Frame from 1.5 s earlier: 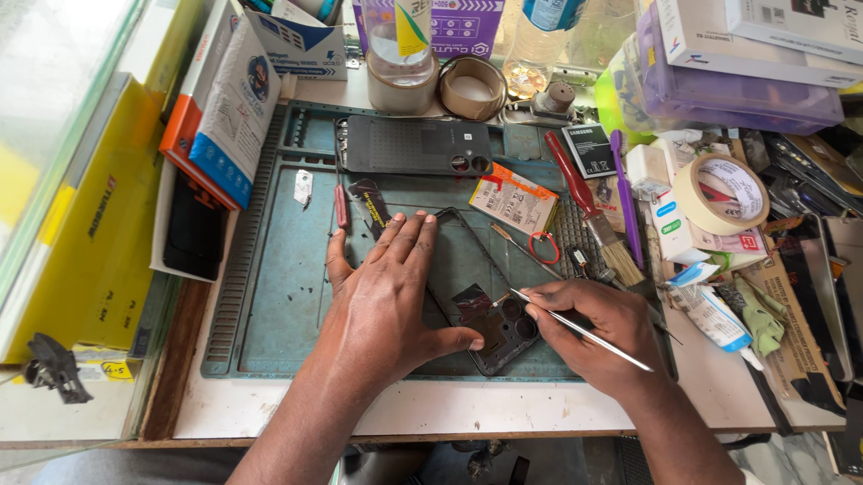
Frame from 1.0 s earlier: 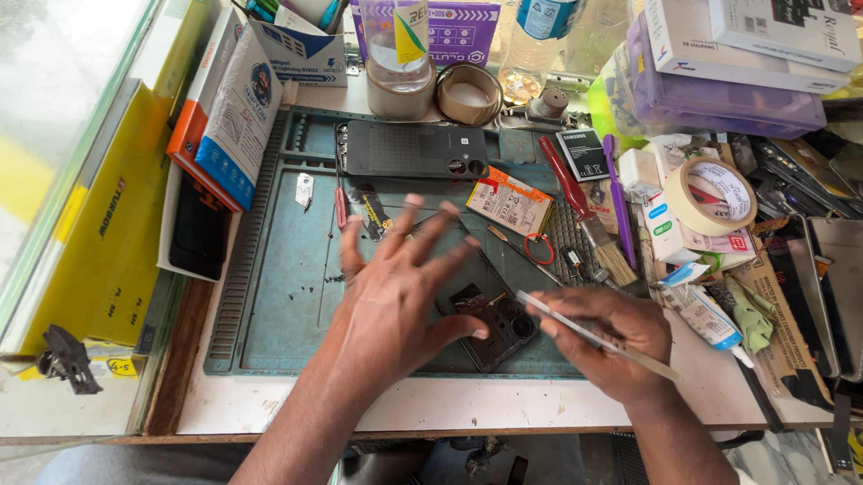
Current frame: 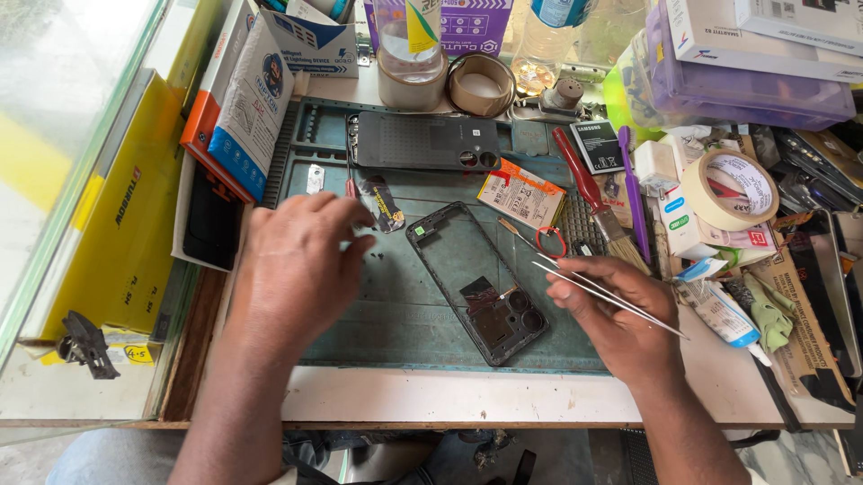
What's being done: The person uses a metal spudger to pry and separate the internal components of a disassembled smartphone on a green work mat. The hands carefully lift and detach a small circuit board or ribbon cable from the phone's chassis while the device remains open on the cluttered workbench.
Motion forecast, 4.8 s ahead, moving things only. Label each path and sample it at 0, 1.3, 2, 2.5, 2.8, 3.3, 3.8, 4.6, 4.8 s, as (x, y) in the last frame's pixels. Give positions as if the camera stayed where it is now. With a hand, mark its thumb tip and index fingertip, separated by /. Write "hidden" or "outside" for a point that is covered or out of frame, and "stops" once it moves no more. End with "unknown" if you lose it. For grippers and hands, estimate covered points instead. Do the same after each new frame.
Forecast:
silver metal tweezers: (610, 298) (538, 359) (519, 363) (532, 364) (537, 362) (530, 357) (543, 358) (529, 355) (537, 355)
black hollow phone frame: (476, 284) (449, 285) (454, 281) stops
left hand: (365, 238)/(363, 223) (407, 287)/(416, 226) stops
right hand: (564, 291)/(564, 263) (490, 347)/(491, 332) (480, 342)/(485, 331) (486, 347)/(495, 337) (485, 343)/(497, 334) (486, 340)/(492, 332) (490, 342)/(495, 334) (482, 340)/(490, 332) (485, 336)/(495, 331)

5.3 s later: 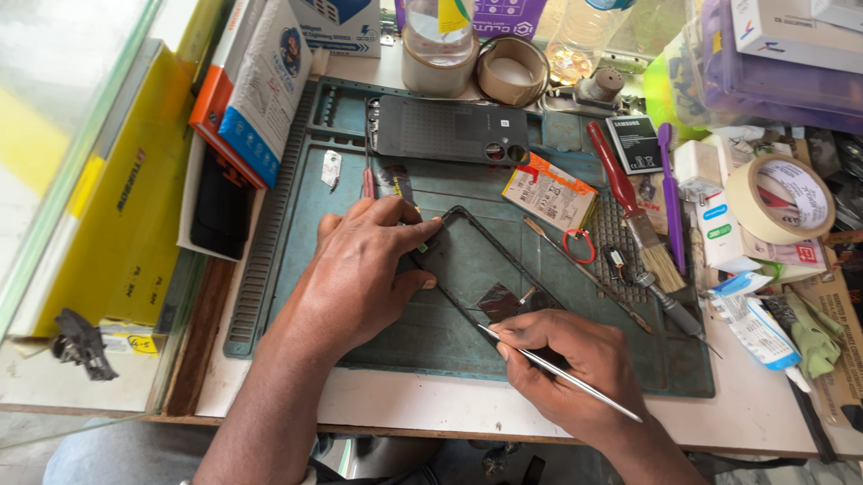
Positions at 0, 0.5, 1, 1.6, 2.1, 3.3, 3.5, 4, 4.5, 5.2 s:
silver metal tweezers: (560, 373) (562, 346) (571, 332) (645, 298) (614, 315) (595, 339) (585, 334) (617, 337) (648, 340) (622, 352)
black hollow phone frame: (481, 286) (480, 293) (479, 305) (479, 305) (483, 292) (481, 289) (486, 290) stops
left hand: (425, 287)/(442, 222) (409, 258)/(433, 221) (440, 275)/(423, 279) (456, 303)/(429, 240) (538, 376)/(453, 214) (535, 372)/(489, 225) (534, 373)/(491, 225) (535, 372)/(487, 221) (537, 379)/(488, 229) (503, 303)/(512, 309)
right hand: (503, 348)/(517, 342) (506, 330)/(505, 302) (508, 322)/(510, 303) (588, 288)/(588, 263) (560, 303)/(562, 291) (549, 305)/(562, 303) (541, 299)/(549, 294) (560, 307)/(572, 299) (583, 306)/(591, 298) (564, 344)/(571, 326)

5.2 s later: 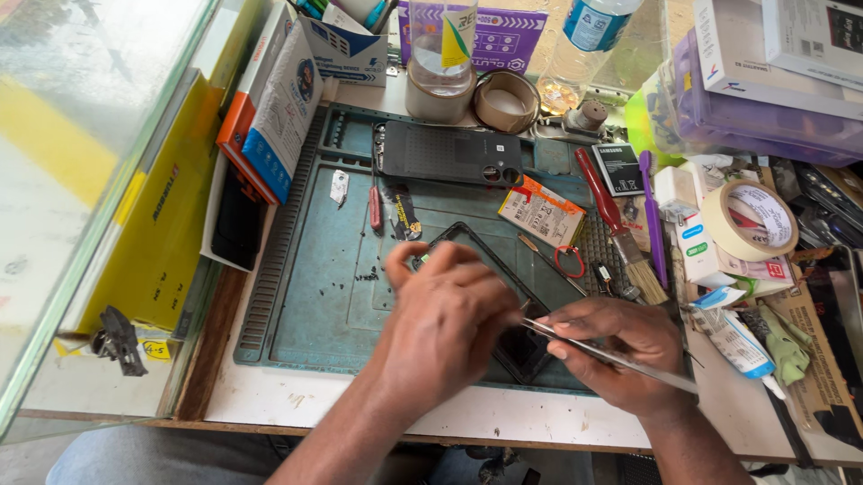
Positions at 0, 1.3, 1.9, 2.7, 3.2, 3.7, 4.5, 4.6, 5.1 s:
silver metal tweezers: (610, 356) (573, 316) (593, 316) (592, 314) (596, 306) (603, 337) (608, 318) (607, 318) (601, 312)
left hand: (502, 310)/(509, 315) (483, 339)/(446, 220) (484, 337)/(444, 222) (485, 336)/(444, 220) (486, 338)/(446, 222) (494, 315)/(492, 247) (405, 259)/(404, 233) (434, 271)/(425, 235) (454, 292)/(438, 236)
right hand: (556, 349)/(563, 332) (528, 296)/(542, 292) (537, 295)/(546, 293) (536, 294)/(542, 291) (541, 290)/(544, 281) (542, 322)/(557, 307) (552, 306)/(556, 300) (550, 306)/(554, 302) (544, 305)/(549, 295)

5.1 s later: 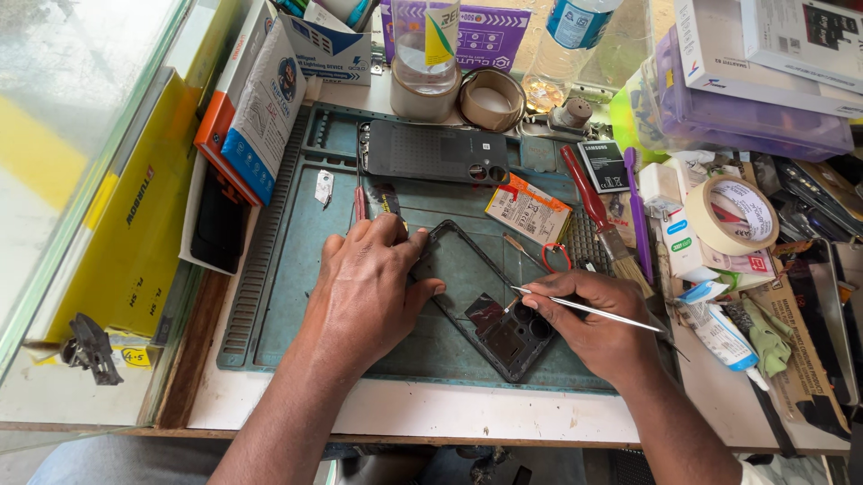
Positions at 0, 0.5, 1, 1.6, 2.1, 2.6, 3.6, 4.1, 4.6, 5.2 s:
silver metal tweezers: (587, 309) (593, 314) (598, 311) (590, 315) (586, 312) (598, 312) (596, 330) (598, 349) (598, 300) (589, 295)
left hand: (440, 291)/(424, 235) (438, 291)/(423, 234) (439, 290)/(423, 236) (438, 290)/(422, 235) (438, 290)/(422, 235) (437, 291)/(423, 236) (436, 289)/(421, 229) (495, 332)/(487, 335) (442, 286)/(419, 219) (430, 340)/(438, 236)
right hand: (531, 302)/(535, 292) (536, 303)/(538, 295) (545, 301)/(546, 292) (533, 304)/(536, 293) (530, 303)/(533, 290) (542, 299)/(546, 286) (535, 323)/(544, 313) (534, 358)/(540, 335) (547, 294)/(549, 268) (547, 301)/(544, 284)

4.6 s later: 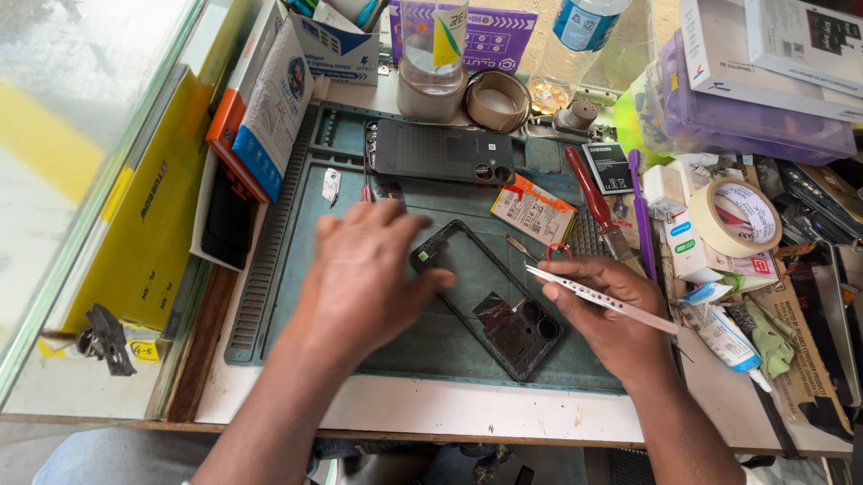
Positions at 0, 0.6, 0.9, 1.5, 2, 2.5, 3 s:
silver metal tweezers: (601, 299) (593, 295) (591, 296) (573, 308) (568, 308) (586, 299) (576, 304)
left hand: (447, 284)/(425, 218) (436, 338)/(443, 235) stops
right hand: (551, 293)/(553, 268) (551, 300)/(548, 283) (545, 299)/(547, 286) (528, 297)/(543, 292) (527, 296)/(532, 288) (536, 292)/(550, 290) (527, 293)/(542, 292)

